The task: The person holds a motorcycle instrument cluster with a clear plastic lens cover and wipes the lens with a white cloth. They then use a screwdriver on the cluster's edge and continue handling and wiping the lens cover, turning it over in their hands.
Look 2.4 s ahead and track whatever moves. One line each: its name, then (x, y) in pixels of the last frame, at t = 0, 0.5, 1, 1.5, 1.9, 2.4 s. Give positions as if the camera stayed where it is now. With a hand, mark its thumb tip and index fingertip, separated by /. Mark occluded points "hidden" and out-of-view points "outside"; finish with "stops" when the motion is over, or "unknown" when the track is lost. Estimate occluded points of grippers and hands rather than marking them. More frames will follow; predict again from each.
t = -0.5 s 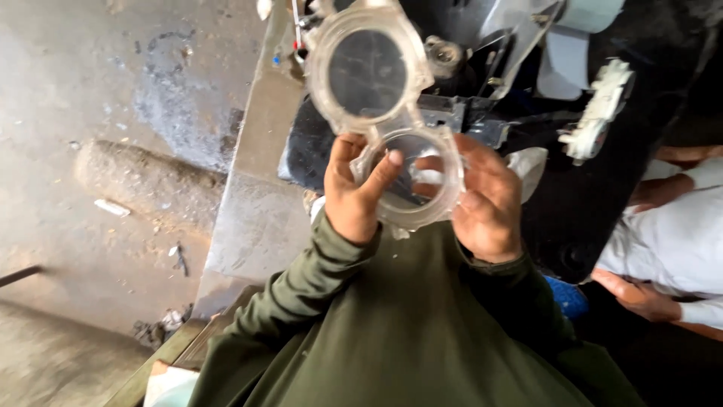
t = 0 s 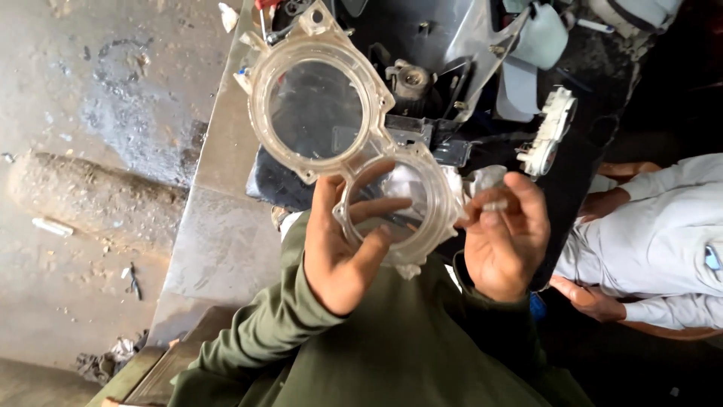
small clear plastic mounting tab: (494, 206) (500, 234) (492, 235) (492, 233) (489, 230) (486, 231)
left hand: (377, 234)/(358, 156) (383, 244)/(375, 161) (388, 242)/(371, 155) (388, 243)/(371, 152) (389, 246)/(368, 151) (388, 246)/(365, 150)
right hand: (490, 213)/(506, 185) (510, 249)/(519, 232) (501, 246)/(516, 230) (495, 244)/(513, 224) (488, 244)/(510, 224) (496, 242)/(509, 229)

